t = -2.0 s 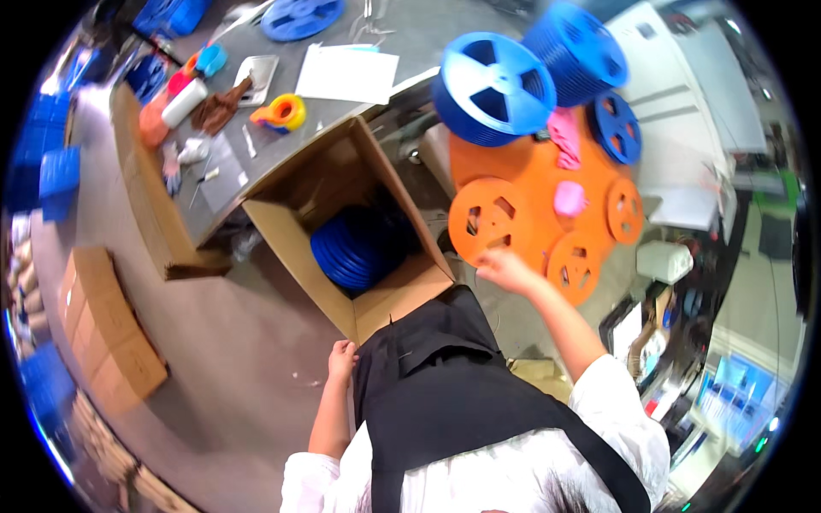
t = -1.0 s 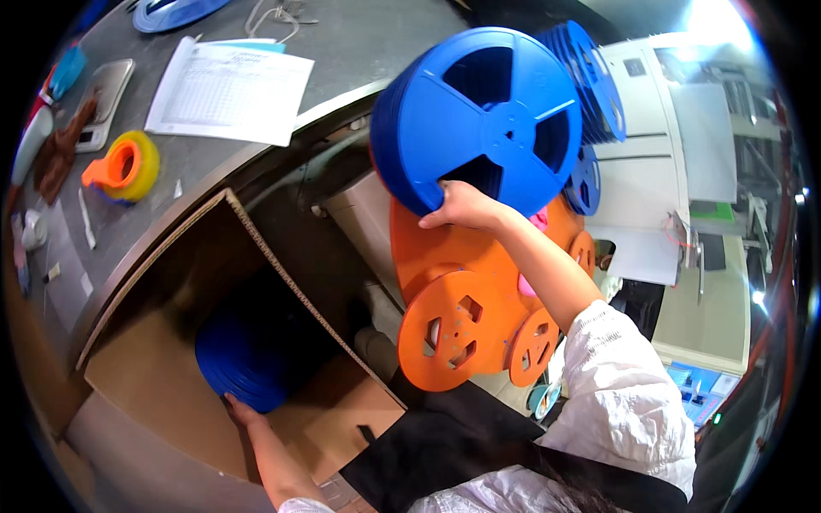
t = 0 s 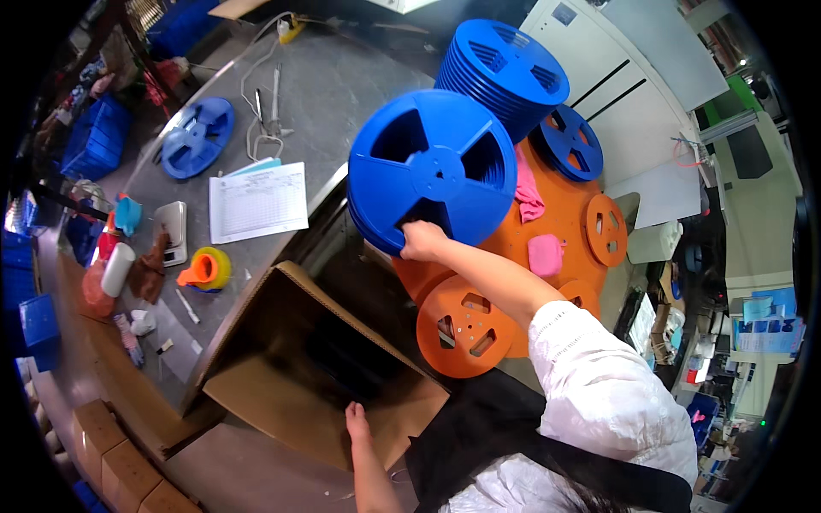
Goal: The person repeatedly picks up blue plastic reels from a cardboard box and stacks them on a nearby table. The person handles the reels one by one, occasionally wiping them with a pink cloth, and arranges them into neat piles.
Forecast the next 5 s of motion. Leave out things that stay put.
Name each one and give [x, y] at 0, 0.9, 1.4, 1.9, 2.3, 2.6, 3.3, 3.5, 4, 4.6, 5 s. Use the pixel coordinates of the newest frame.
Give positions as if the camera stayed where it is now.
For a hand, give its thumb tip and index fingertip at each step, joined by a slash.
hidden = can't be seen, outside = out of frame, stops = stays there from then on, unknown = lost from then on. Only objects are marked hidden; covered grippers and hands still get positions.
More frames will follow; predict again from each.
stack of blue plastic reels: [434, 172] [523, 423] [571, 433] [605, 406] [612, 414] [595, 417] [607, 404] [618, 394] [633, 417] [594, 425] [595, 424]
small bunch of blue plastic reels: hidden hidden hidden hidden [498, 396] [488, 412] [439, 420] [384, 434] [523, 399] [481, 424] [473, 417]
left hand: [356, 403]/[352, 399] [348, 426]/[341, 412] [463, 437]/[471, 415] [526, 418]/[522, 397] [511, 422]/[512, 393] [469, 434]/[514, 414] [416, 455]/[457, 410] [366, 482]/[397, 419] [528, 423]/[500, 377] [465, 455]/[507, 418] [441, 436]/[501, 413]
right hand: [408, 247]/[407, 240] [635, 413]/[614, 410] [652, 435]/[631, 428] [656, 407]/[637, 395] [615, 428]/[597, 411] [634, 414]/[617, 409] [661, 433]/[647, 423] [669, 434]/[657, 425] [643, 443]/[623, 428] [622, 420]/[609, 406] [640, 425]/[628, 414]

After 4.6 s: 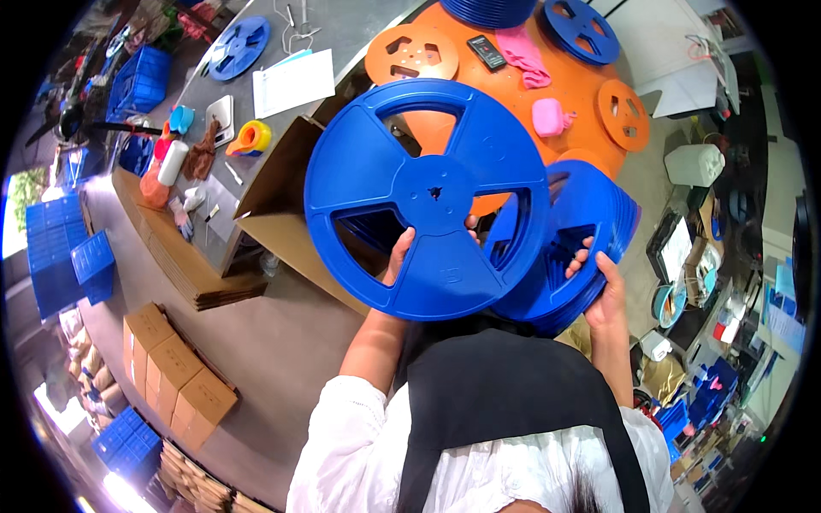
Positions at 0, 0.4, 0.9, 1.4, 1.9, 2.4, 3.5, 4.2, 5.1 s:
stack of blue plastic reels: [564, 246] [568, 248] [585, 213] [567, 201] [549, 214] [565, 251] [540, 245] stops
small bunch of blue plastic reels: [430, 198] [428, 197] [333, 213] [475, 208] [455, 220] [414, 220] [355, 239] [366, 246] [374, 239]
left hand: [410, 222]/[462, 207] [397, 211]/[458, 202] [318, 255]/[357, 221] [483, 243]/[455, 198] [488, 253]/[491, 222] [399, 253]/[452, 218] [384, 245]/[392, 216] [347, 237]/[377, 223] [401, 271]/[335, 244]
right hand: [600, 253]/[588, 239] [624, 270]/[610, 253] [669, 302]/[655, 280] [595, 280]/[574, 243] [528, 277]/[518, 249] [592, 259]/[579, 245] [585, 253]/[570, 241] [580, 254]/[564, 243] [580, 249]/[566, 240]

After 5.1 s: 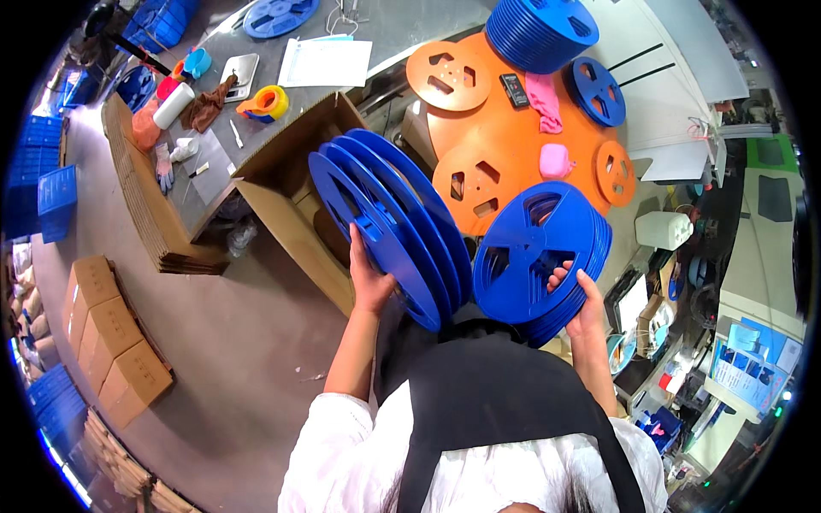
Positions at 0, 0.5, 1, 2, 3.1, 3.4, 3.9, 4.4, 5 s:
stack of blue plastic reels: [541, 260] [540, 254] [543, 249] [554, 223] [568, 262] [561, 248] [575, 237] [574, 235] [568, 233]
small bunch of blue plastic reels: [390, 228] [364, 246] [336, 249] [406, 214] hidden hidden hidden hidden hidden
small bunch of blue plastic reels: hidden hidden hidden hidden [457, 202] [411, 201] [381, 205] [432, 212] [337, 196]
left hand: [408, 265]/[349, 224] [385, 273]/[329, 247] [324, 249]/[345, 250] [500, 239]/[486, 199] [439, 205]/[488, 202] [389, 229]/[441, 205] [354, 251]/[410, 222] [399, 239]/[458, 218] [314, 246]/[352, 201]
right hand: [580, 270]/[567, 262] [579, 267]/[566, 261] [588, 280]/[578, 268] [632, 272]/[613, 258] [604, 279]/[588, 264] [619, 298]/[603, 277] [646, 310]/[633, 283] stops

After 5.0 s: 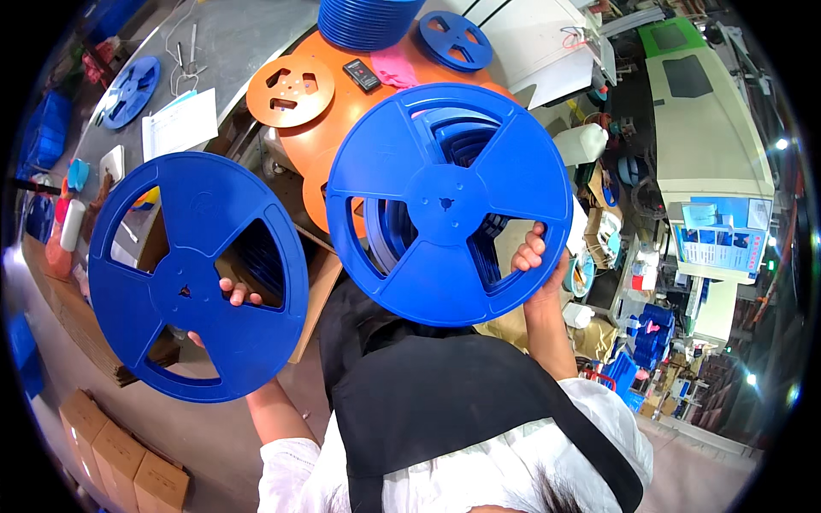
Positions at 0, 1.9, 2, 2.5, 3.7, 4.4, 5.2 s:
stack of blue plastic reels: [446, 205] [472, 230] [473, 222] [455, 198] [467, 218] [484, 226] [464, 208]
small bunch of blue plastic reels: [192, 282] [317, 224] [309, 223] [218, 281] [304, 254] [327, 194] [225, 265]
blue plastic reel: hidden hidden hidden hidden hidden [343, 193] [335, 178]
left hand: [194, 336]/[207, 279] [301, 244]/[352, 220] [292, 249]/[342, 226] [219, 315]/[241, 266] [319, 284]/[342, 246] [339, 214]/[293, 183] [222, 297]/[258, 266]
right hand: [567, 246]/[537, 227] [517, 235]/[496, 227] [529, 240]/[508, 228] [568, 241]/[546, 220] [516, 213]/[492, 201] [520, 232]/[507, 222] [549, 215]/[520, 198]

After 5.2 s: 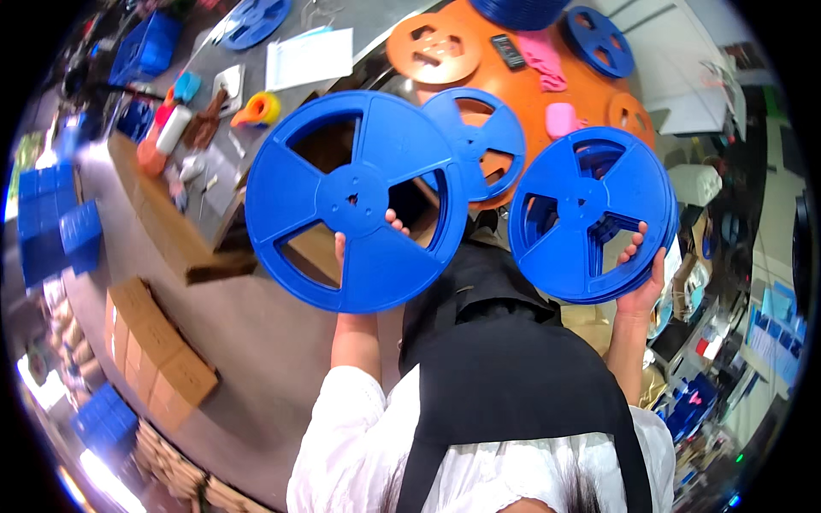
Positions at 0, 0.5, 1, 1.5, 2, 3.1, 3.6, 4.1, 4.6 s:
stack of blue plastic reels: [590, 213] [549, 209] [555, 224] [548, 194] [537, 189] [517, 198] [600, 238] [609, 234] [615, 195]
small bunch of blue plastic reels: [355, 200] [314, 268] [339, 246] [370, 214] [370, 214] hidden hidden hidden hidden
blue plastic reel: hidden hidden hidden hidden hidden [450, 176] [459, 191] [440, 155] [446, 134]
left hand: [336, 230]/[381, 209] [323, 283]/[352, 257] [332, 245]/[346, 242] [355, 208]/[348, 193] [501, 211]/[475, 165] [477, 203]/[489, 173] [443, 219]/[497, 198] [447, 169]/[418, 147] [467, 145]/[437, 127]
right hand: [663, 248]/[642, 222] [631, 216]/[605, 196] [617, 235]/[590, 215] [665, 260]/[640, 231] [629, 243]/[579, 202] [522, 302]/[519, 251] [629, 254]/[611, 240] [655, 261]/[634, 249] [678, 250]/[656, 228]

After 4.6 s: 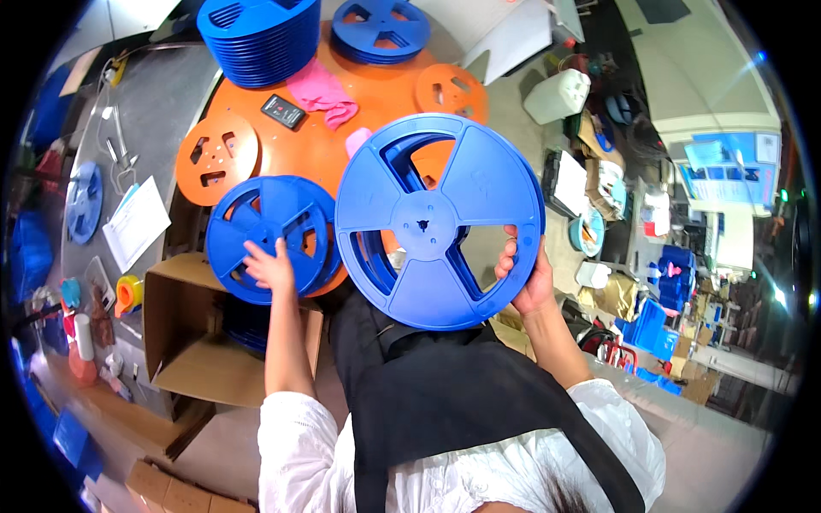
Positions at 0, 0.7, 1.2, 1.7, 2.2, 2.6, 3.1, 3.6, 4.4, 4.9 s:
stack of blue plastic reels: [436, 223] [460, 188] [444, 203] [429, 190] [370, 182] [353, 181] [340, 187] [335, 209] [390, 231] [409, 239]
blue plastic reel: hidden [324, 249] [328, 254] [277, 247] [266, 244] [273, 246] [278, 250] [279, 258] [279, 229] [279, 229]
left hand: [287, 240]/[254, 239] [297, 271]/[342, 239] [279, 283]/[337, 246] [262, 267]/[291, 241] [251, 251]/[279, 240] [257, 254]/[280, 245] [261, 261]/[282, 256] [238, 320]/[244, 314] [321, 255]/[320, 236] [346, 253]/[344, 227]
right hand: [544, 235]/[505, 227] [513, 206]/[480, 196] [517, 212]/[489, 201] [461, 248]/[452, 229] [357, 311]/[359, 276] [345, 312]/[343, 278] [341, 314]/[335, 278] [339, 312]/[333, 280] [348, 332]/[358, 302] [355, 328]/[367, 304]

